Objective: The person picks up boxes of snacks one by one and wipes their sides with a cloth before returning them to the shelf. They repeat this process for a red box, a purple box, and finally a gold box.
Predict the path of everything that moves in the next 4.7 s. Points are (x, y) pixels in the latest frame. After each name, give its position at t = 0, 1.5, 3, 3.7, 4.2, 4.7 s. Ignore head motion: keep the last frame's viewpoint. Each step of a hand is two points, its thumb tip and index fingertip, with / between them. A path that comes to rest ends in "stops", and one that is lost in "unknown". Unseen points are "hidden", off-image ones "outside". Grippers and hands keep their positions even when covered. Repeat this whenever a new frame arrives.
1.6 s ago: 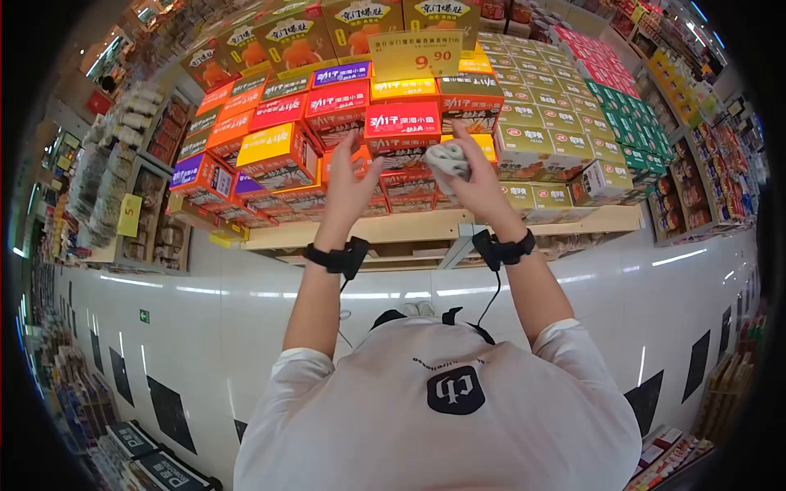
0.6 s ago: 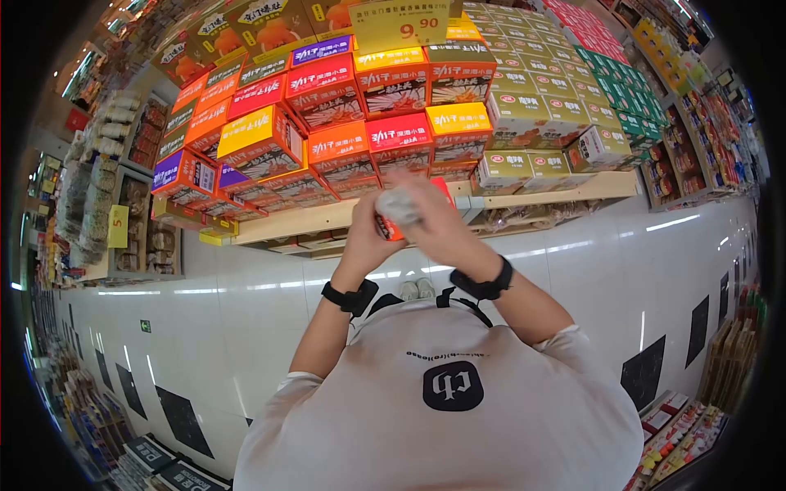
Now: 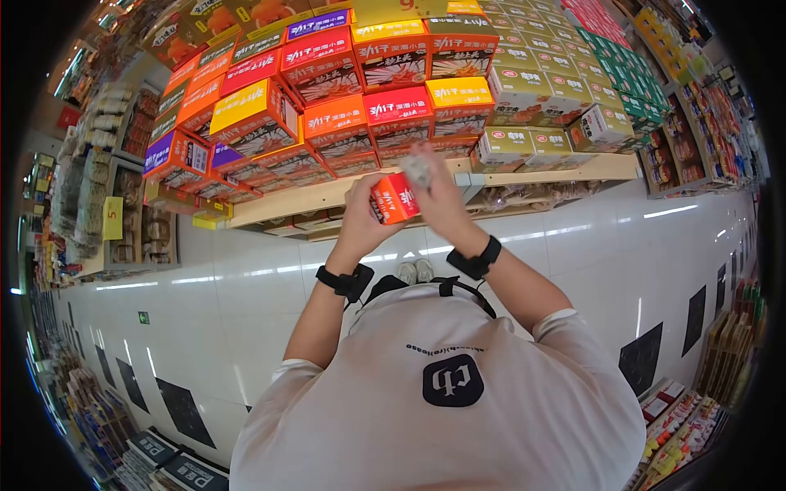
red-topped snack box: (399, 198) (399, 181) (436, 173) (393, 176) (396, 163) (389, 175)
gray wiping cloth: (418, 169) (461, 167) (399, 180) (421, 174) (457, 162) (412, 149)
left hand: (407, 219)/(383, 176) (403, 212)/(375, 169) (419, 202)/(398, 156) (404, 206)/(378, 148) (399, 192)/(362, 145) (398, 197)/(366, 155)
right hand: (411, 182)/(415, 151) (428, 193)/(436, 152) (392, 189)/(388, 149) (411, 207)/(406, 149) (457, 144)/(439, 127) (400, 155)/(405, 133)

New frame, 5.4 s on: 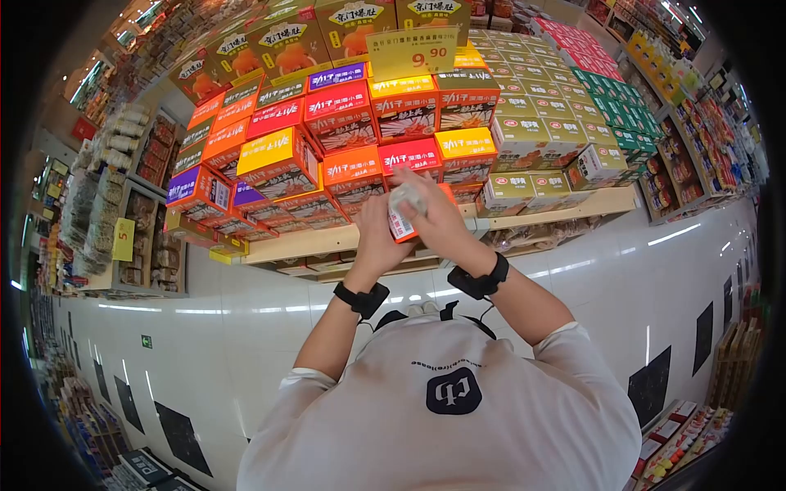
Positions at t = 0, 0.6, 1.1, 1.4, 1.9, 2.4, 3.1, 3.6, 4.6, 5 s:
gray wiping cloth: (408, 200) (436, 192) (471, 198) (477, 183) (426, 199) (451, 193) (468, 174) (438, 180) (443, 182) (417, 225)
left hand: (414, 232)/(392, 193) (410, 234)/(385, 191) (415, 233)/(380, 177) (421, 234)/(395, 188) (426, 232)/(403, 192) (421, 235)/(397, 182) (372, 197)/(402, 189) (402, 213)/(413, 208) (382, 216)/(399, 211) (367, 210)/(389, 205)
right hand: (396, 206)/(397, 177) (424, 201)/(425, 173) (445, 214)/(453, 176) (476, 168)/(461, 155) (415, 205)/(415, 172) (438, 200)/(439, 175) (457, 172)/(457, 156) (431, 183)/(438, 148) (433, 197)/(432, 159) (425, 218)/(419, 181)

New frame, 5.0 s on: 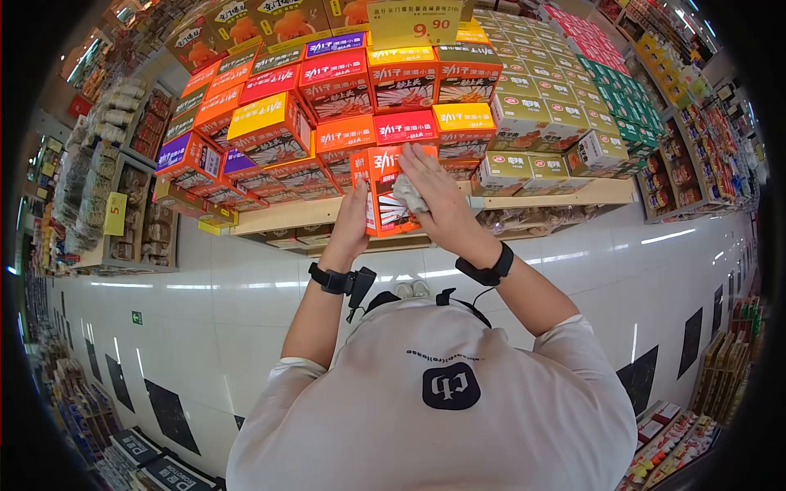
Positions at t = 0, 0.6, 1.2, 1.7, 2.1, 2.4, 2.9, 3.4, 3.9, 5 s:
red-topped snack box: (393, 189) (392, 184) (391, 173) (400, 178) (405, 175) (405, 168) (421, 149) (410, 137) (415, 130) (407, 131)
gray wiping cloth: (409, 194) (410, 200) (414, 169) (427, 181) (439, 175) (441, 152) (466, 137) (477, 135) (449, 120) (430, 126)
left hand: (358, 177)/(382, 175) (362, 171)/(386, 169) (361, 164)/(386, 162) (363, 166)/(389, 162) (361, 166)/(390, 162) (365, 158)/(391, 154) (366, 136)/(404, 126) (393, 141)/(384, 118) (418, 151)/(379, 114) (411, 143)/(377, 113)
right hand: (418, 187)/(414, 148) (421, 199)/(404, 158) (405, 188)/(394, 149) (429, 197)/(409, 158) (436, 181)/(434, 138) (432, 151)/(439, 121) (425, 150)/(445, 106) (477, 114)/(462, 107) (449, 124)/(475, 81) (436, 136)/(436, 90)

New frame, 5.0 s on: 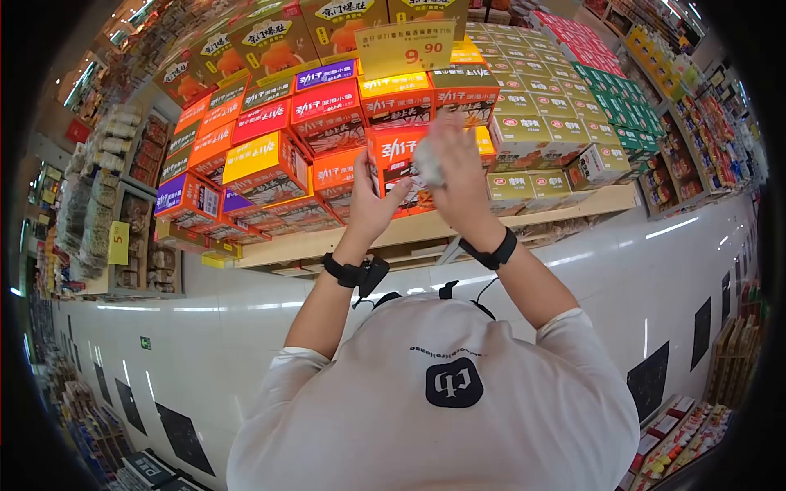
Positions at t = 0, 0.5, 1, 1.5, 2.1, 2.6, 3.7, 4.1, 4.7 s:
red-topped snack box: (405, 167) (401, 178) (412, 181) (408, 191) (404, 178) (411, 169) (409, 129) (395, 125) (404, 131)
gray wiping cloth: (429, 163) (426, 196) (413, 230) (440, 218) (422, 246) (462, 197) (476, 143) (454, 129) (470, 141)
left hand: (410, 180)/(373, 148) (385, 184)/(366, 172) (388, 188)/(376, 183) (378, 192)/(375, 193) (378, 192)/(369, 194) (392, 198)/(369, 180) (411, 157)/(351, 99) (401, 145)/(368, 128) (395, 151)/(361, 129)
right hand: (435, 172)/(432, 126) (432, 207)/(413, 171) (430, 237)/(405, 220) (450, 225)/(432, 203) (431, 250)/(408, 245) (422, 218)/(440, 175) (438, 155)/(461, 127) (425, 138)/(444, 117) (440, 145)/(461, 124)

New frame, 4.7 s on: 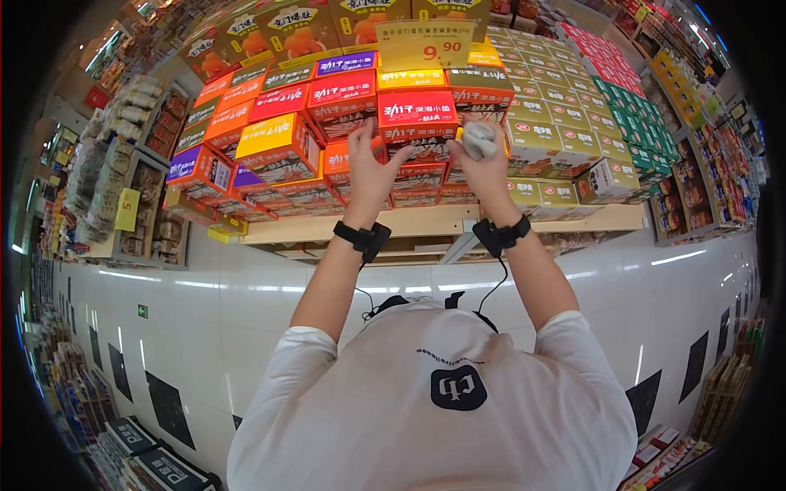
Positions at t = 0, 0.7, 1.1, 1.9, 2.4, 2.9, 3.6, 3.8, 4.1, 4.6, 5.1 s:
yellow-topped orange snack box: (279, 147) (279, 147) (279, 147) (279, 147) (279, 147) (267, 185) (298, 221) (280, 233) (283, 236) (294, 236) (290, 239)
gray wiping cloth: (479, 140) (484, 284) (475, 327) (421, 311) (297, 178) (310, 206) (237, 236) (258, 223) (257, 235) (301, 208) (296, 221)
left hand: (405, 143)/(374, 118) (337, 361)/(332, 363) (313, 348)/(315, 352) (280, 324)/(283, 328) (255, 176)/(236, 153) (258, 211)/(233, 175) (292, 254)/(267, 214) (288, 255)/(260, 216) (289, 255)/(262, 218) (300, 257)/(275, 217) (299, 262)/(274, 221)
right hand: (449, 141)/(472, 123) (478, 292)/(488, 273) (469, 326)/(476, 333) (416, 306)/(431, 300) (293, 184)/(295, 156) (308, 211)/(307, 180) (242, 239)/(232, 214) (260, 223)/(263, 198) (258, 237)/(254, 211) (297, 227)/(294, 196) (298, 233)/(293, 202)

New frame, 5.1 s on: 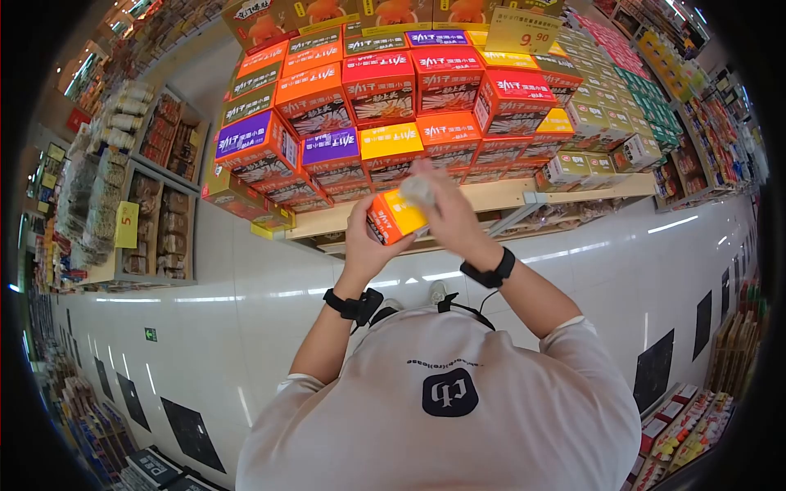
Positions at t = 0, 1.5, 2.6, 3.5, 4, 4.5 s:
yellow-topped orange snack box: (398, 215) (400, 199) (389, 192) (404, 194) (392, 202) (382, 184)
gray wiping cloth: (418, 191) (421, 165) (412, 189) (458, 180) (429, 189) (424, 188)
left hand: (413, 238)/(378, 195) (376, 190)/(376, 173) (365, 185)/(368, 175) (375, 190)/(378, 175) (382, 199)/(382, 184) (368, 184)/(368, 172)
right hand: (419, 205)/(413, 171) (423, 181)/(416, 149) (415, 203)/(415, 161) (439, 189)/(430, 173) (429, 184)/(434, 145) (415, 198)/(416, 153)

